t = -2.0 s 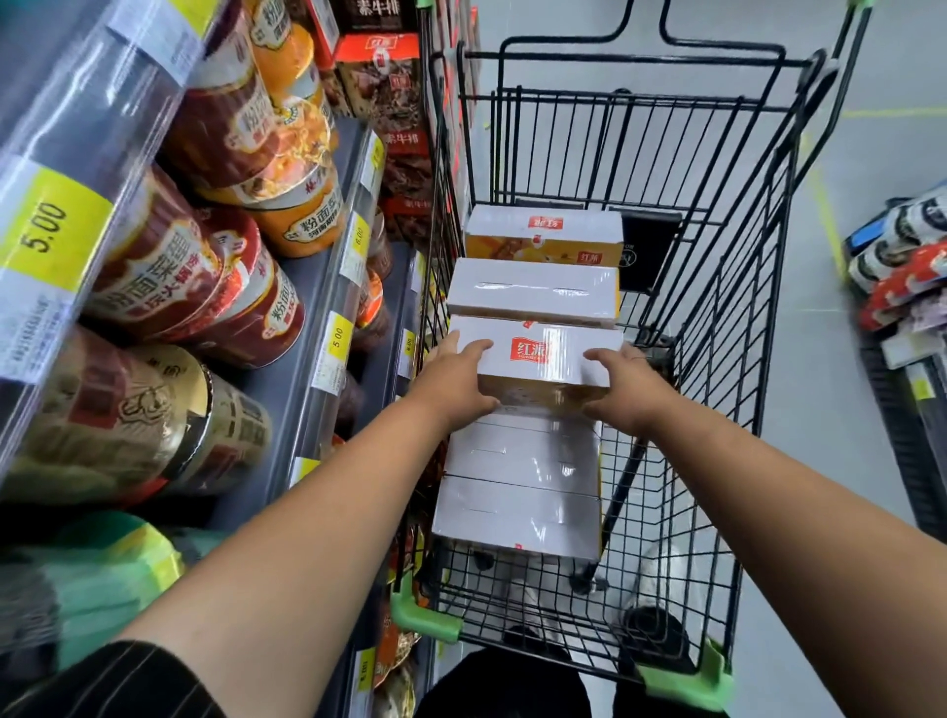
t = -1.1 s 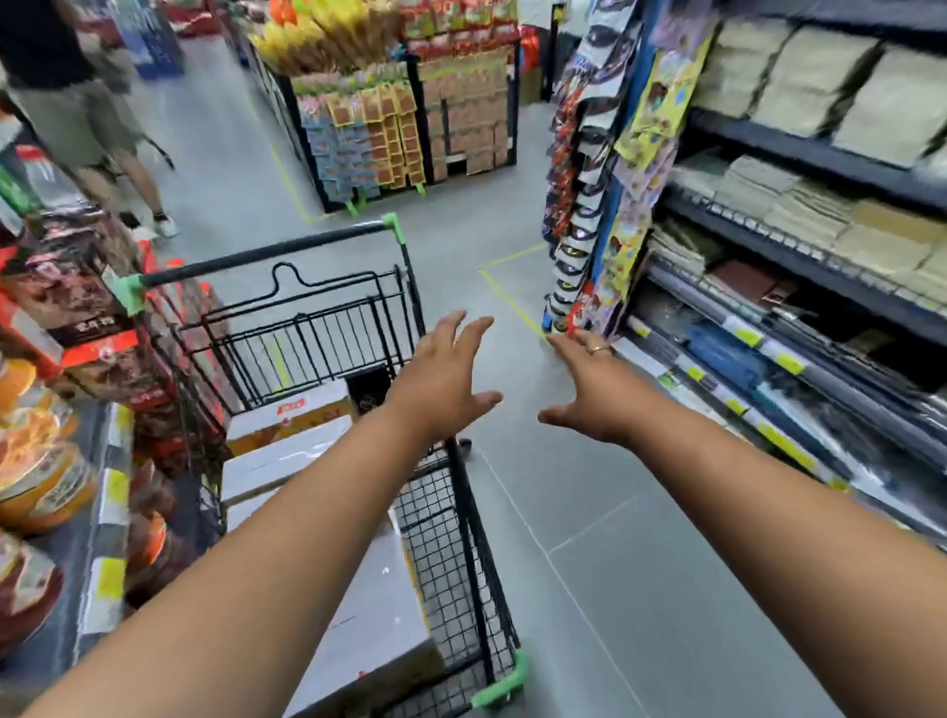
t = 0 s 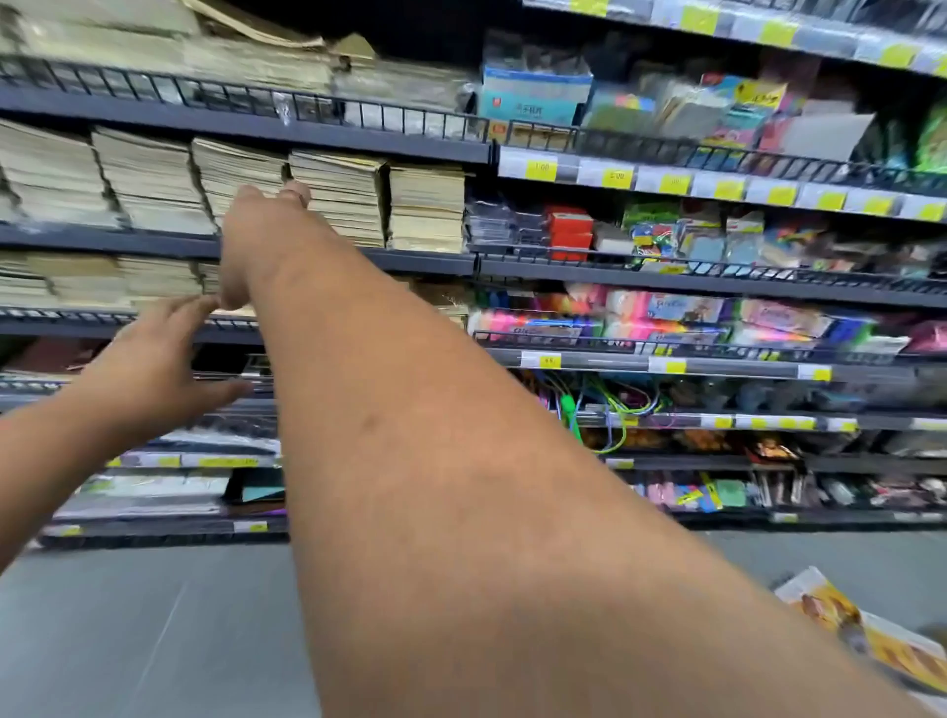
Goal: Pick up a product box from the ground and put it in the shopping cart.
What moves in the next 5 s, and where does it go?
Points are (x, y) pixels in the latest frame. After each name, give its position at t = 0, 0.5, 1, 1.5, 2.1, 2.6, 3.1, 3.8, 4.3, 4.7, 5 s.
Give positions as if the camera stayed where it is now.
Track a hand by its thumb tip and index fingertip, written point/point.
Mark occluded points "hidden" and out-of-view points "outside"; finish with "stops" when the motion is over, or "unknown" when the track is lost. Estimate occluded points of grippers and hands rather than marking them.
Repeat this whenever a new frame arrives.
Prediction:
left hand: (227, 374)/(210, 304) (395, 306)/(399, 232) (662, 346)/(682, 275) (917, 401)/outside outside outside outside outside outside outside outside

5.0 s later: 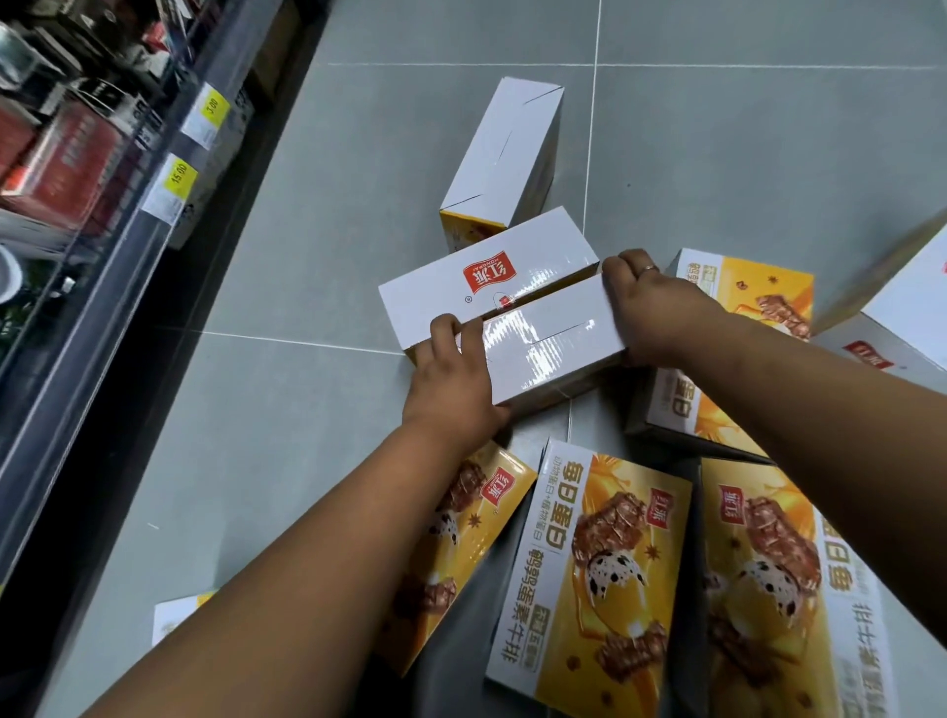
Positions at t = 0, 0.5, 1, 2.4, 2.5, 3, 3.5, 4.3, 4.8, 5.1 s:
white and yellow snack box: (552, 342) (574, 296) hidden hidden hidden hidden hidden hidden hidden hidden
left hand: (517, 406)/(478, 318) (503, 374)/(457, 234) unknown
right hand: (632, 344)/(617, 273) (675, 338)/(690, 207) unknown

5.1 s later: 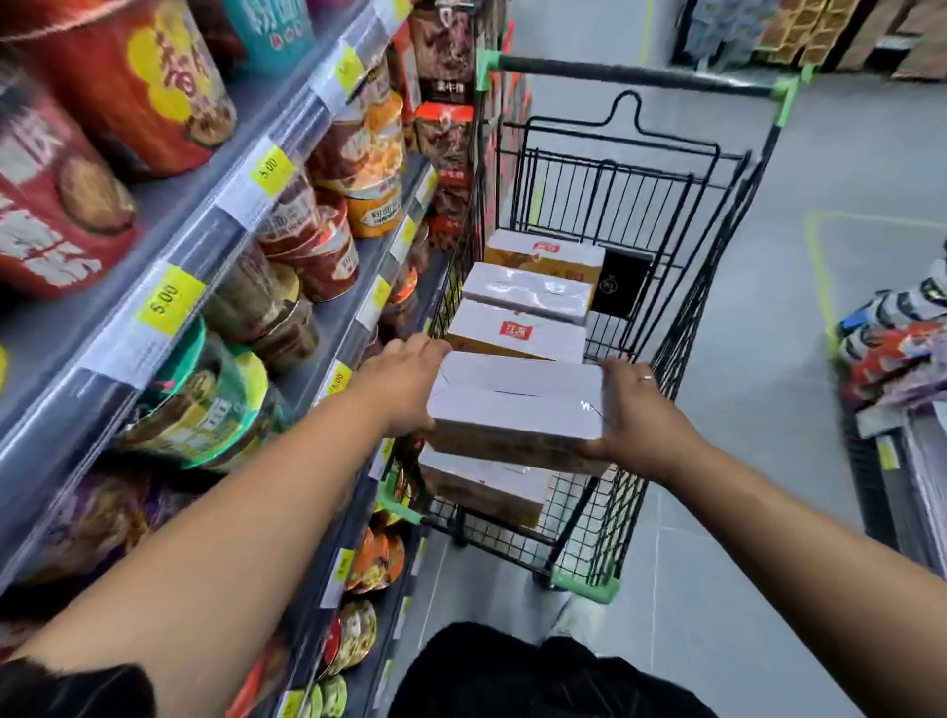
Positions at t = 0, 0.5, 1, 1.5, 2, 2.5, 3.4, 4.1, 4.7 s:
white and yellow snack box: (518, 409) (503, 371) (495, 360) (500, 354) (520, 386) (520, 386) hidden hidden hidden
left hand: (433, 422)/(442, 340) (436, 390)/(448, 332) (435, 372)/(454, 334) (465, 377)/(470, 320) (600, 373)/(620, 300) outside unknown
right hand: (571, 449)/(600, 362) (546, 419)/(571, 361) (534, 412)/(562, 366) (539, 411)/(572, 356) (650, 432)/(719, 374) outside unknown

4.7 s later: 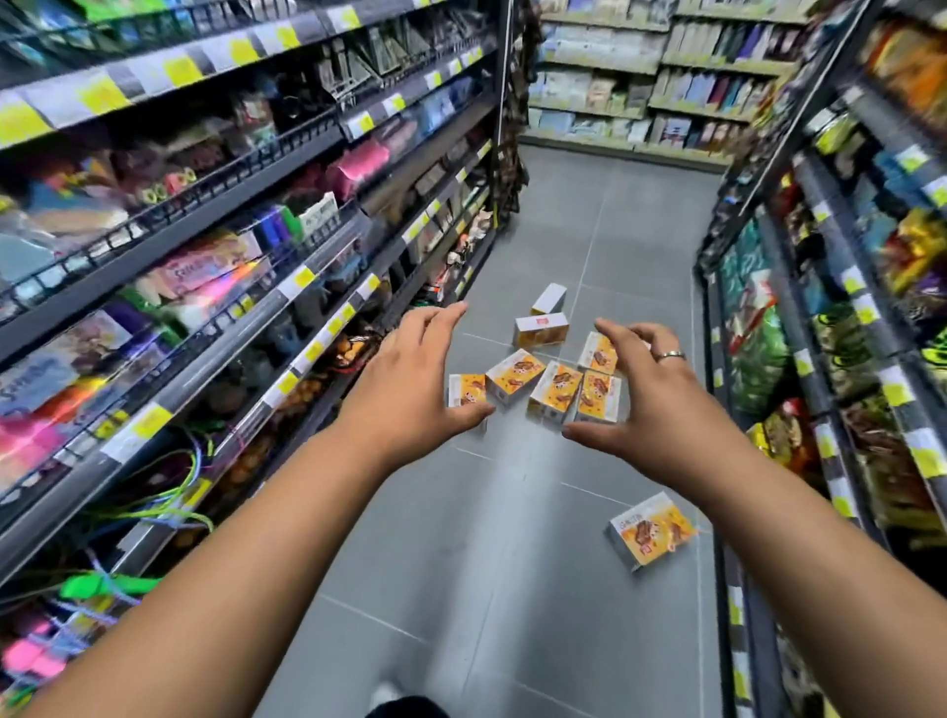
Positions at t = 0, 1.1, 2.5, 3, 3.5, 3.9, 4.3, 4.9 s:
white and yellow snack box: (542, 330) (542, 330) (542, 330) (544, 325) (539, 334) (545, 313) (557, 257) (546, 196)
left hand: (494, 399)/(467, 296) (545, 227)/(540, 187) (547, 291)/(540, 270) (531, 327)/(525, 306) (524, 334)/(523, 318) (531, 308)/(530, 291) (540, 250)/(540, 230) (526, 189)/(523, 164)
right hand: (565, 426)/(594, 314) (582, 246)/(605, 206) (568, 291)/(570, 269) (558, 326)/(557, 305) (557, 332)/(553, 316) (563, 311)/(563, 293) (579, 254)/(581, 235) (581, 183)/(571, 161)

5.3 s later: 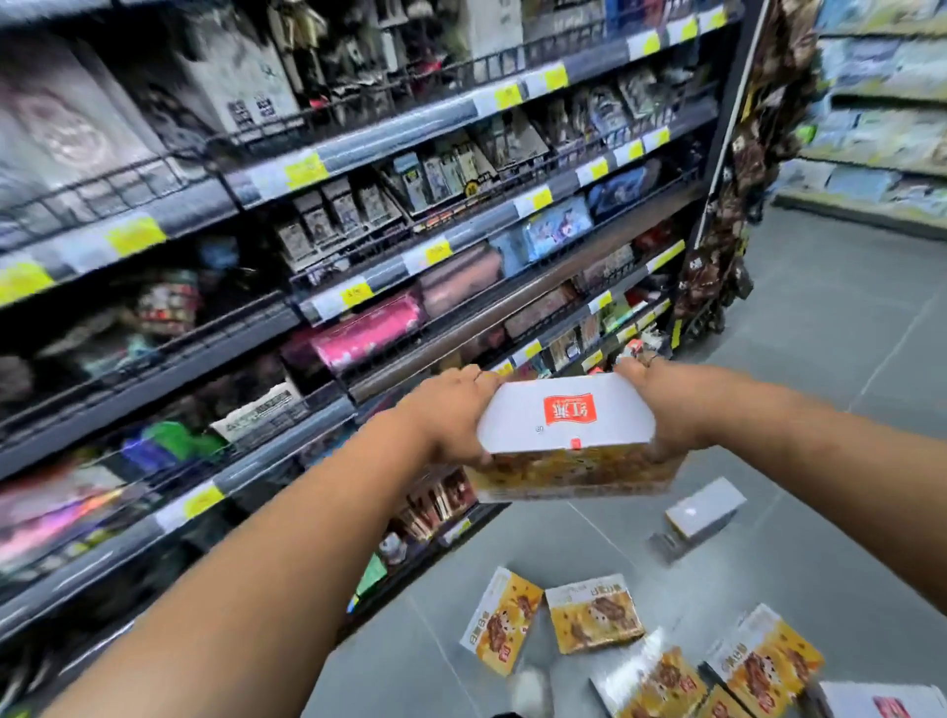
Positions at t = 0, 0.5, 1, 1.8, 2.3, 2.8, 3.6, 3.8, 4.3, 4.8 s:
white and yellow snack box: (568, 434) (251, 552) outside hidden hidden hidden hidden hidden hidden hidden
left hand: (493, 465)/(502, 383) (144, 646)/(154, 512) outside unknown
right hand: (646, 458)/(621, 374) (345, 556)/(297, 453) outside unknown

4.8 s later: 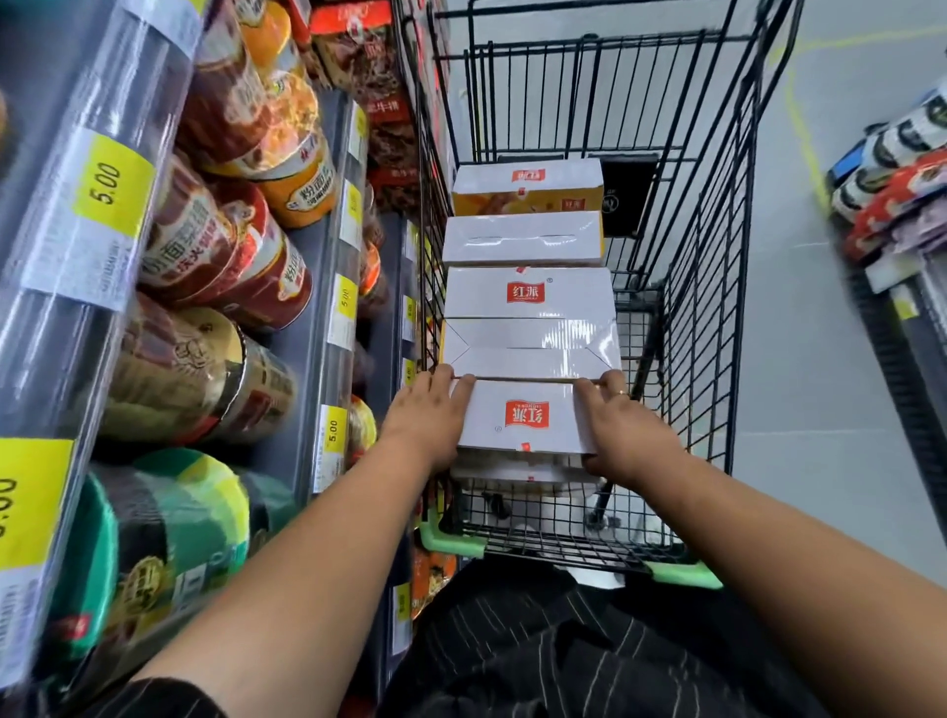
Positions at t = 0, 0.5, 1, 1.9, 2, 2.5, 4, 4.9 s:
white and yellow snack box: (524, 422) (550, 442) (550, 442) hidden hidden hidden hidden hidden
left hand: (449, 436)/(467, 368) (533, 434)/(531, 341) (796, 516)/(848, 388) unknown
right hand: (594, 462)/(586, 390) (640, 466)/(646, 377) (927, 610)/outside unknown

